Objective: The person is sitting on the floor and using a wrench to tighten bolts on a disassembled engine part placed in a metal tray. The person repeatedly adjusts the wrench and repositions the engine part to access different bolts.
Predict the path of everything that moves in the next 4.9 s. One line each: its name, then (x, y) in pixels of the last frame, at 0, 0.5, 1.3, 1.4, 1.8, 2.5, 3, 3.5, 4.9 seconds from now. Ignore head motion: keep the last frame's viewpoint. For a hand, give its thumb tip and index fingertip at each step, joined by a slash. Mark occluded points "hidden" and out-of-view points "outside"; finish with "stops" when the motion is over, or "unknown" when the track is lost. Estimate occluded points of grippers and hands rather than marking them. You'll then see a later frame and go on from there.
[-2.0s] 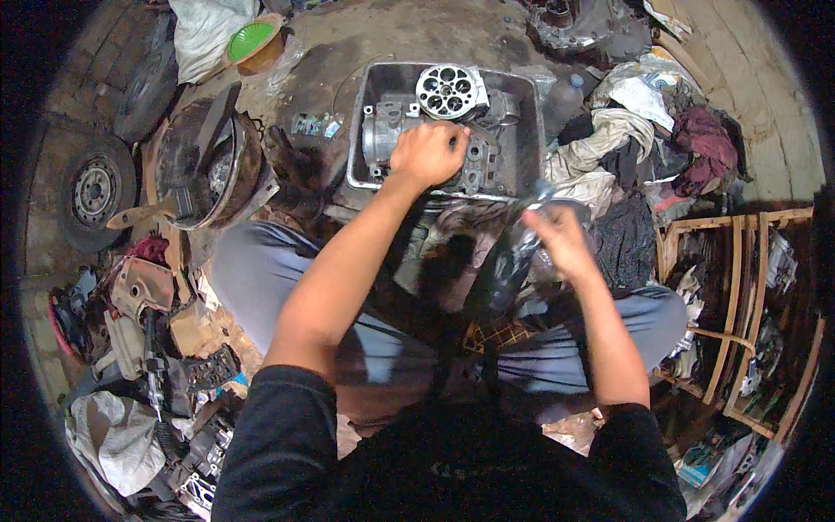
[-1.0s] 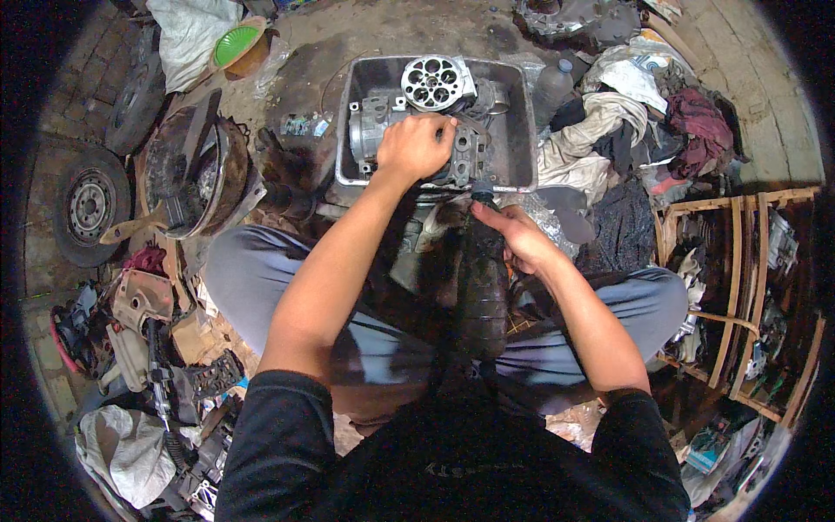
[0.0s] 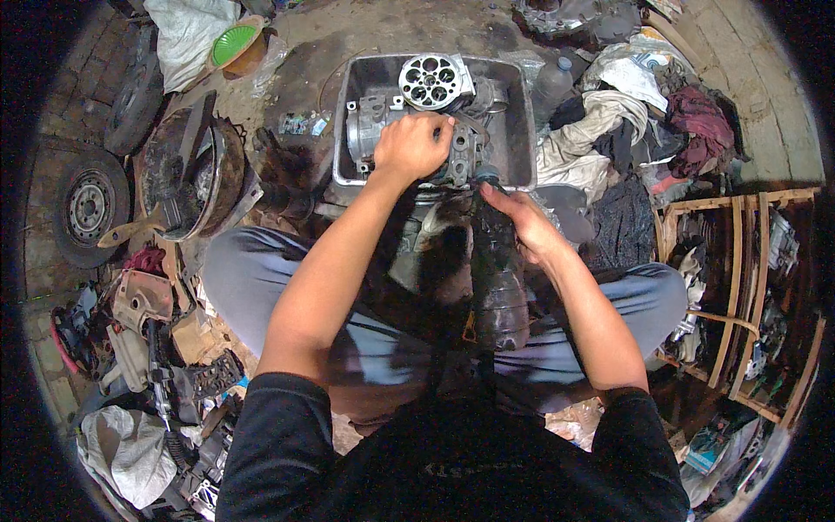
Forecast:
dark plastic bottle with blue cap: (497, 264) (498, 260) (534, 142) (518, 148) (509, 145) (507, 138) stops
small metal wrench: hidden hidden hidden hidden hidden (565, 136) (502, 150) (502, 154) (495, 148)
right hand: (483, 185)/(471, 209) (483, 180)/(472, 205) (525, 120)/(549, 123) (511, 128)/(538, 128) (498, 136)/(526, 128) (561, 140)/(563, 120) (504, 154)/(495, 147) (501, 155)/(500, 151) (500, 163)/(500, 148)

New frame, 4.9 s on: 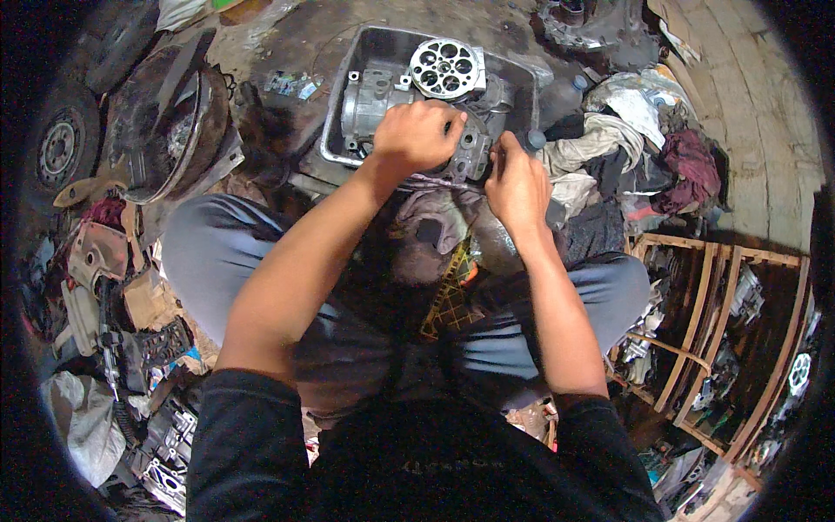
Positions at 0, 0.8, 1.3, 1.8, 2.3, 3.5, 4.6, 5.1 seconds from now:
small metal wrench: (496, 151) (499, 152) (492, 152) hidden hidden (501, 160) (516, 166) (496, 153)
right hand: (498, 167)/(501, 152) (496, 153)/(500, 150) (492, 152)/(498, 152) (488, 164)/(493, 160) (490, 175)/(492, 163) (504, 167)/(507, 170) (511, 164)/(513, 167) (505, 159)/(506, 156)

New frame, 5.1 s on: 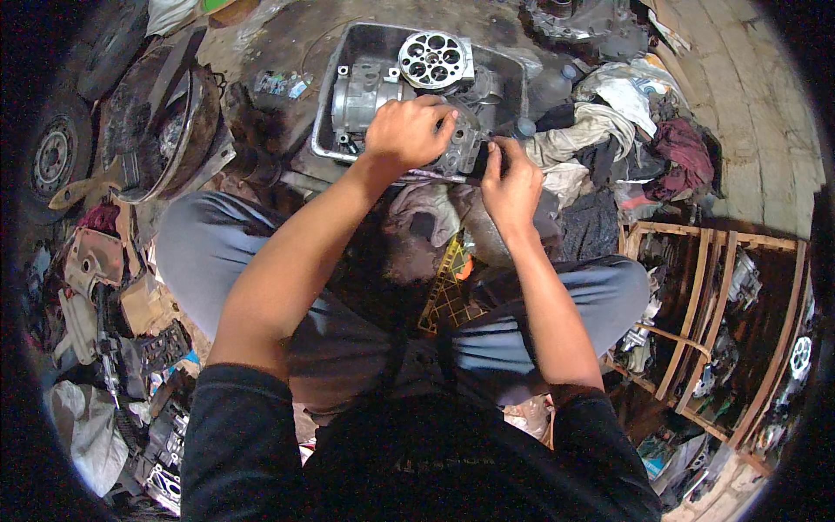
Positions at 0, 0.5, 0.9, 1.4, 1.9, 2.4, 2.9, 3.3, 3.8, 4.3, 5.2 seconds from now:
small metal wrench: (487, 144) hidden hidden hidden (466, 166) (467, 162) (468, 158) (466, 157) (463, 156) (466, 170) (466, 178)
right hand: (496, 149)/(496, 146) (477, 149)/(482, 149) (474, 147)/(480, 151) (478, 134)/(482, 138) (471, 180)/(475, 173) (464, 178)/(469, 169) (461, 159)/(464, 163) (462, 156)/(466, 163) (458, 159)/(462, 165) (463, 166)/(466, 165) (464, 183)/(468, 182)

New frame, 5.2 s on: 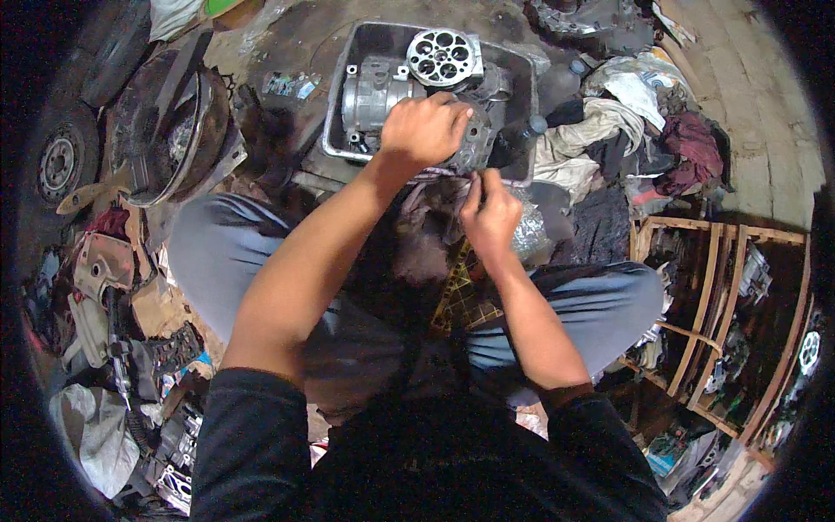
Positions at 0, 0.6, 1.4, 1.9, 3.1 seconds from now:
small metal wrench: (478, 175) (469, 170) (494, 169) (476, 167) (471, 161)
grey metal engine part with ports: (467, 137) (468, 137) (452, 136) (443, 133) (452, 137)
left hand: (469, 114)/(458, 112) (466, 115)/(455, 111) (453, 106)/(448, 103) (456, 105)/(450, 99) (476, 126)/(460, 106)
right hand: (476, 181)/(480, 179) (470, 176)/(473, 169) (479, 165)/(477, 163) (468, 166)/(477, 157) (468, 160)/(472, 163)

